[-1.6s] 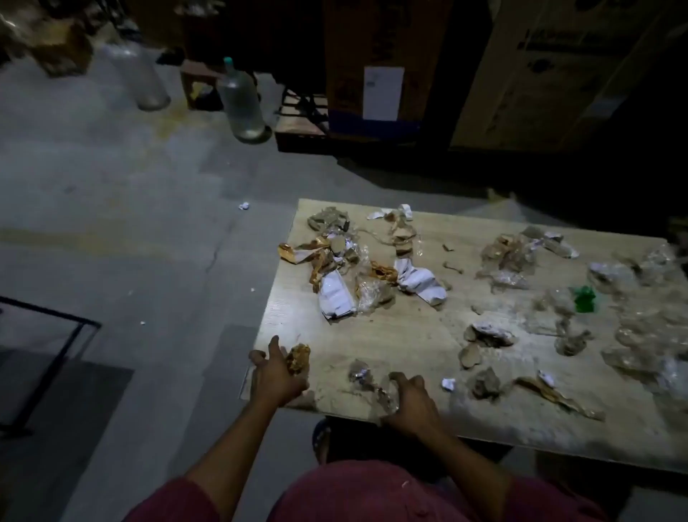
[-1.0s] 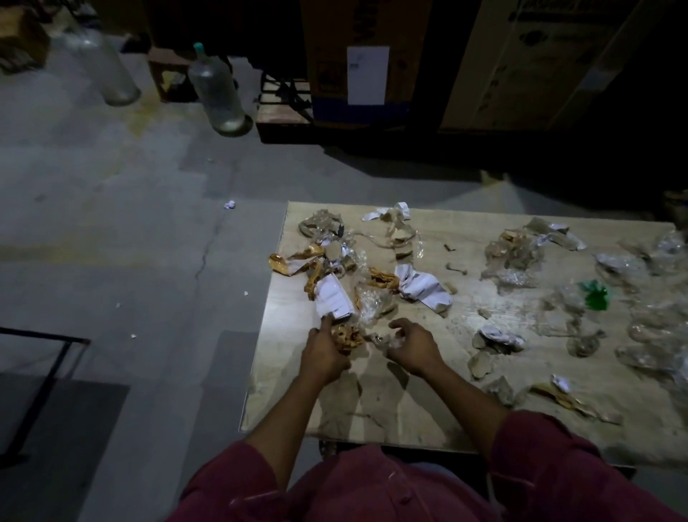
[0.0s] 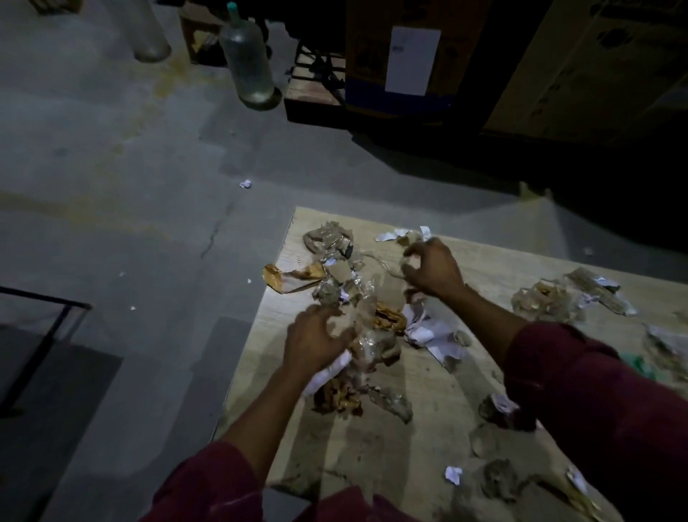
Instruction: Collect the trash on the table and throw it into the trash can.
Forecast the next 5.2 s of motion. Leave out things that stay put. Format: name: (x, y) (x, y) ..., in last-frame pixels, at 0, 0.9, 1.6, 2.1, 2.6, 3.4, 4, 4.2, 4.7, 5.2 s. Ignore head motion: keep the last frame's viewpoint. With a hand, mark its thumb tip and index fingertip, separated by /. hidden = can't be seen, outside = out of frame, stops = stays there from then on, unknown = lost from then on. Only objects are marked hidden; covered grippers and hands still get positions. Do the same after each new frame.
bunch of brown paper and tape scraps: (355, 323) (381, 342) (384, 374) (390, 374) (389, 397) (562, 439) outside outside outside outside
left hand: (354, 329)/(342, 314) (365, 305)/(349, 291) (355, 424)/(341, 344) (368, 415)/(392, 334) (386, 395)/(383, 385) (584, 497)/(597, 483) outside outside outside outside
right hand: (405, 269)/(405, 257) (426, 250)/(423, 245) (393, 364)/(388, 310) (390, 420)/(420, 335) (396, 394)/(391, 371) (600, 459)/(600, 434) outside outside outside outside

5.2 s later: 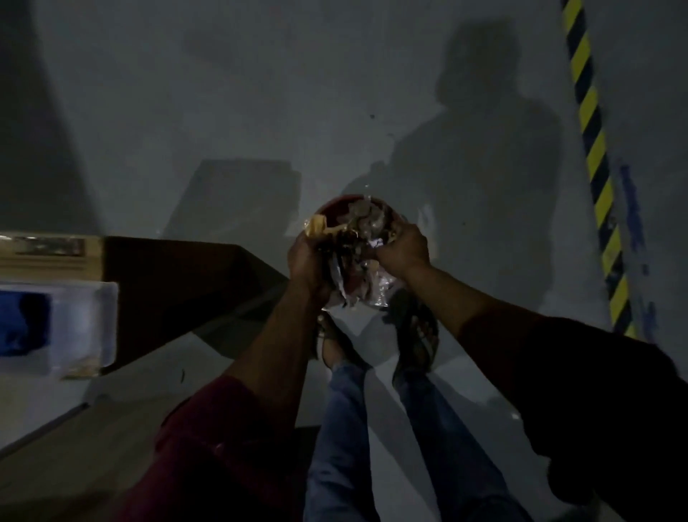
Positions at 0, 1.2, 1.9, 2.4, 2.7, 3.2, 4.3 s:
left hand: (333, 236)/(336, 232) (338, 253)/(342, 242) (342, 277)/(350, 276) (325, 454)/(328, 434) outside outside outside
right hand: (358, 253)/(374, 232) (368, 243)/(370, 243) (385, 262)/(392, 261) (451, 378)/(448, 373) outside outside outside

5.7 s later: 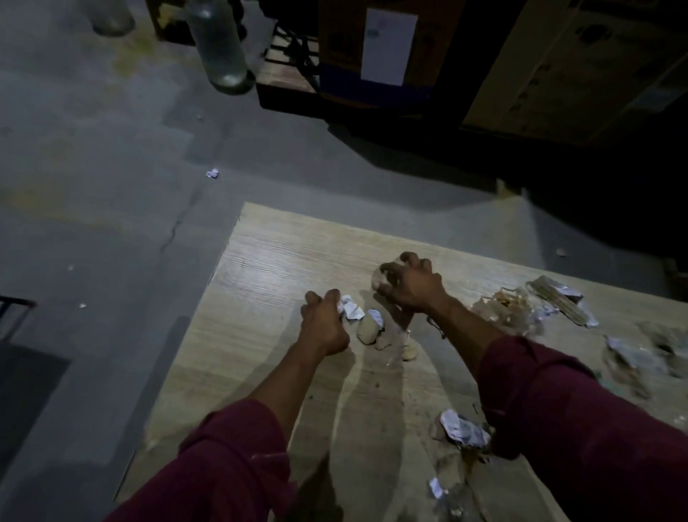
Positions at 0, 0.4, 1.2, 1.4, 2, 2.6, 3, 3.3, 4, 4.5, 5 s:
bunch of clear and green plastic wrappers: (645, 366) (645, 366) (645, 366) (645, 366) (645, 366) (640, 446) (591, 414) (575, 403) (568, 430) (550, 417) (598, 391)
bunch of mixed paper, cardboard and plastic scraps: (462, 428) (432, 405) (501, 377) (514, 398) (571, 460) stops
left hand: (342, 334)/(338, 301) (420, 406)/(412, 370) (553, 336)/(520, 295) (547, 368)/(513, 351) (594, 466)/(589, 420) outside (672, 477)/(655, 434) outside/(686, 370) (654, 487)/(627, 380) (606, 456)/(607, 395) outside
right hand: (374, 284)/(383, 270) (419, 372)/(412, 348) (549, 304)/(541, 280) (522, 359)/(518, 321) outside outside outside/(687, 468) outside (670, 454)/(674, 383) (622, 456)/(619, 394) outside

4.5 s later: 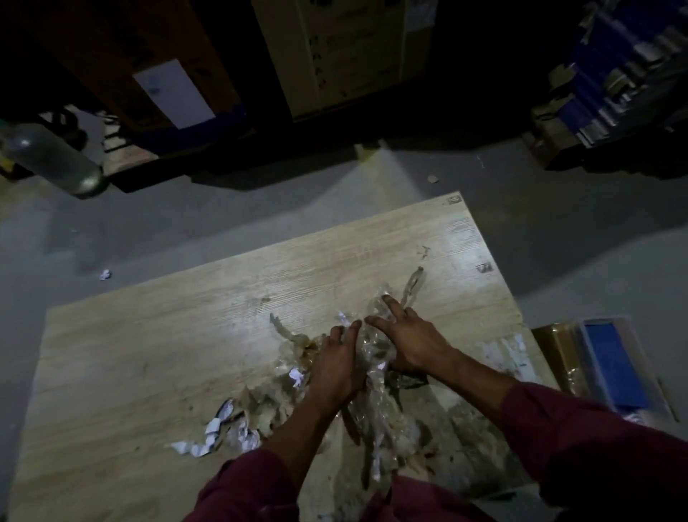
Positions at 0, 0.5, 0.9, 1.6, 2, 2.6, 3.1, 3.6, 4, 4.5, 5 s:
bunch of clear and green plastic wrappers: (374, 350) (372, 316) (369, 300) (348, 319) (363, 321) (535, 447) outside outside outside outside outside
left hand: (367, 369)/(356, 319) (365, 326)/(368, 295) (352, 319)/(358, 286) (291, 308)/(314, 303) (280, 330)/(323, 333) (523, 436)/(545, 420) outside outside outside outside outside
right hand: (383, 362)/(367, 312) (381, 320)/(376, 301) (360, 343)/(362, 300) (346, 348)/(354, 318) (355, 348)/(362, 331) (535, 503)/(559, 495) outside outside outside outside outside

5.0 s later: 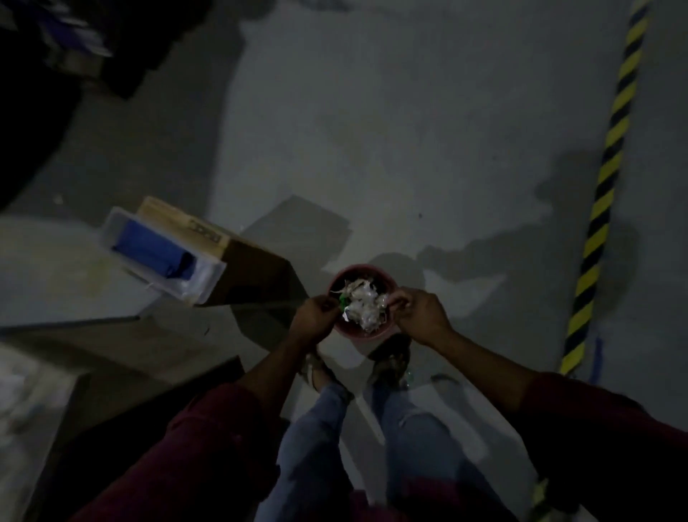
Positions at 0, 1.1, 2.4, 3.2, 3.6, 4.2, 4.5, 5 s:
left hand: (339, 312)/(338, 313) outside outside outside outside outside outside outside
right hand: (401, 318)/(391, 310) outside outside outside outside outside outside outside

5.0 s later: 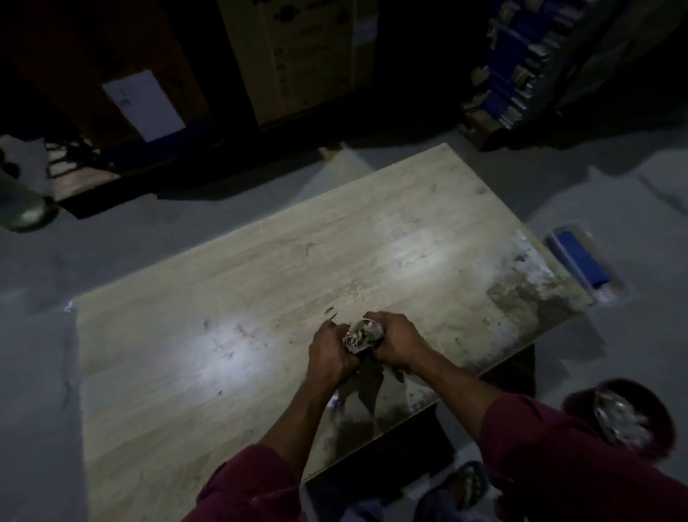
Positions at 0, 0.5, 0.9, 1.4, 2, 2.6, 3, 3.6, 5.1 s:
bunch of mixed paper, cardboard and plastic scraps: (362, 336) (543, 345) outside outside (667, 417) (646, 407) (646, 407) (646, 407) hidden
left hand: (366, 348)/(353, 348) (560, 379)/(540, 361) outside outside (687, 429)/(664, 407) (663, 427)/(646, 398) (681, 420)/(658, 410) outside (343, 403)/(324, 397)
right hand: (363, 349)/(359, 330) (557, 377)/(560, 347) outside outside (661, 422)/(678, 420) (659, 436)/(674, 419) outside outside (330, 312)/(327, 301)

